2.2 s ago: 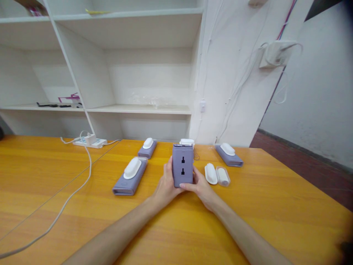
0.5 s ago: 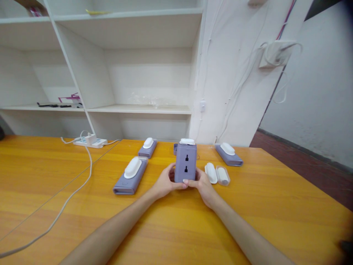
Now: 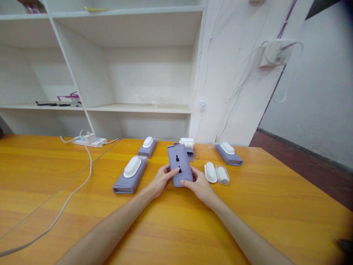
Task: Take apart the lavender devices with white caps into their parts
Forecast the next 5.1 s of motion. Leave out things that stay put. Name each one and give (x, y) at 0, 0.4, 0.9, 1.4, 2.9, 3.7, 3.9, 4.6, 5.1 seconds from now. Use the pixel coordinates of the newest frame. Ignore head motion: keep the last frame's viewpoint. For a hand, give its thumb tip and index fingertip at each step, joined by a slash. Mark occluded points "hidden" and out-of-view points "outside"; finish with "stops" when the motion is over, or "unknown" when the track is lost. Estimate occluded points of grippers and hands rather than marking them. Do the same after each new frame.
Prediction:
lavender device body with keyhole slots: (179, 163) (180, 164) (179, 162) (178, 161) (162, 156) (178, 164) (182, 171) (178, 170) (177, 169)
lavender cup-shaped end cap: (183, 181) (185, 183) (181, 180) (182, 184) (211, 166) (203, 163) (201, 164) (204, 167) (198, 166)
flat lavender slotted plate: hidden hidden hidden hidden (180, 166) (212, 169) (212, 136) (199, 162) (213, 142)
metal wire spring: hidden hidden hidden hidden (193, 160) (205, 150) (208, 147) (207, 151) (206, 154)
left hand: (179, 169)/(182, 164) (179, 168)/(183, 166) (177, 166)/(181, 165) (175, 164)/(180, 166) (163, 159)/(162, 157) (177, 166)/(172, 158) (178, 167)/(177, 163) (173, 166)/(169, 159) (174, 165)/(167, 159)
right hand: (181, 181)/(180, 167) (183, 183)/(181, 166) (180, 181)/(180, 168) (180, 185)/(180, 168) (215, 165)/(220, 161) (198, 167)/(204, 159) (198, 167)/(203, 159) (195, 169)/(200, 161) (193, 170)/(199, 162)

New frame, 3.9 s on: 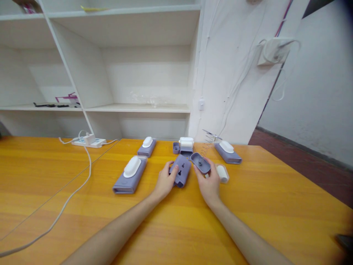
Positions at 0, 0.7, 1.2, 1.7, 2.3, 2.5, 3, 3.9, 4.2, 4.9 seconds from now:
lavender device body with keyhole slots: (181, 170) (177, 169) (177, 169) (179, 167) (181, 167) (179, 167) (176, 163) stops
lavender cup-shaped end cap: (200, 163) (203, 166) (197, 165) (198, 165) (198, 165) (197, 165) (196, 166) (186, 175) (189, 169) (197, 166)
flat lavender slotted plate: (211, 135) (198, 161) (212, 141) (219, 142) (213, 139) (180, 154) (177, 156) (172, 196) (169, 203) (190, 160)
metal wire spring: (207, 146) (206, 150) (205, 153) (207, 153) (205, 151) hidden hidden (175, 183) (175, 187) (184, 172)
left hand: (178, 166)/(176, 162) (173, 165)/(168, 159) (173, 164)/(167, 159) (186, 181)/(173, 161) (181, 175)/(181, 167) (173, 172)/(179, 165) (169, 172)/(167, 156) (182, 175)/(184, 174) (184, 181)/(185, 180) (183, 178)/(185, 172)
right hand: (197, 166)/(203, 158) (194, 168)/(200, 160) (193, 169)/(198, 162) (193, 168)/(199, 162) (193, 168)/(200, 162) (193, 168)/(199, 161) (193, 168)/(198, 161) (184, 179)/(181, 169) (190, 173)/(190, 165) (196, 169)/(200, 159)

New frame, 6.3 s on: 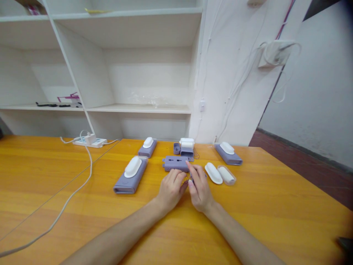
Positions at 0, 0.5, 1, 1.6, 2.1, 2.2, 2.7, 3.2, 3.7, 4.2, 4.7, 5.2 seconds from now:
lavender device body with keyhole slots: (177, 163) (177, 163) (177, 163) (177, 163) (177, 163) (177, 163) (177, 163) (177, 164) (179, 158) (185, 163) (195, 160) (234, 150)
flat lavender slotted plate: hidden hidden (191, 176) (190, 185) stops
metal wire spring: (185, 182) (187, 179) (185, 175) (185, 189) (184, 202) (184, 205) stops
left hand: (186, 181)/(187, 177) (186, 180)/(188, 170) (181, 176)/(184, 174) (180, 176)/(181, 165) (180, 180)/(185, 170) (182, 179)/(185, 167) (184, 179)/(187, 170) (179, 171)/(174, 162) (176, 173)/(178, 168) (175, 177)/(182, 174) (181, 180)/(185, 173) (184, 180)/(186, 173)
right hand: (191, 181)/(188, 163) (194, 176)/(194, 161) (191, 181)/(193, 164) (191, 179)/(192, 163) (193, 177)/(194, 161) (193, 176)/(196, 159) (192, 175)/(189, 166) (186, 175)/(186, 163) (190, 176)/(193, 160) (192, 174)/(192, 165) (195, 169)/(200, 153) (228, 154)/(245, 144)

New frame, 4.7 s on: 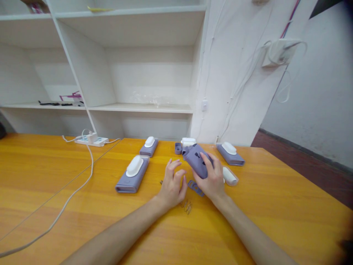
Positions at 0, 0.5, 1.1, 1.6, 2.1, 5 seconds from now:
lavender device body with keyhole slots: (197, 160) (237, 151) (251, 180) (252, 184) stops
right hand: (197, 169)/(202, 153) (231, 154)/(248, 144) (237, 175)/(245, 165) (239, 178)/(243, 165) (232, 165)/(233, 156) unknown

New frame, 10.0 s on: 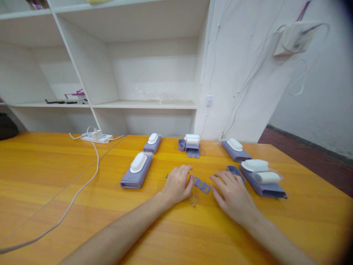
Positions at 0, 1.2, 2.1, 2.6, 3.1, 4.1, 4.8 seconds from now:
lavender cup-shaped end cap: (236, 174) (235, 177) (279, 148) hidden hidden (286, 190) (286, 190)
flat lavender slotted plate: (201, 185) (201, 185) (201, 185) (202, 187) (203, 186) hidden (276, 207)
left hand: (191, 177)/(193, 171) (192, 178)/(192, 169) (192, 178)/(193, 169) (198, 185)/(199, 182) (198, 186)/(200, 183) (196, 181)/(197, 173) (196, 181)/(196, 173)
right hand: (217, 186)/(211, 179) (247, 175)/(253, 180) (277, 162)/(279, 158) unknown

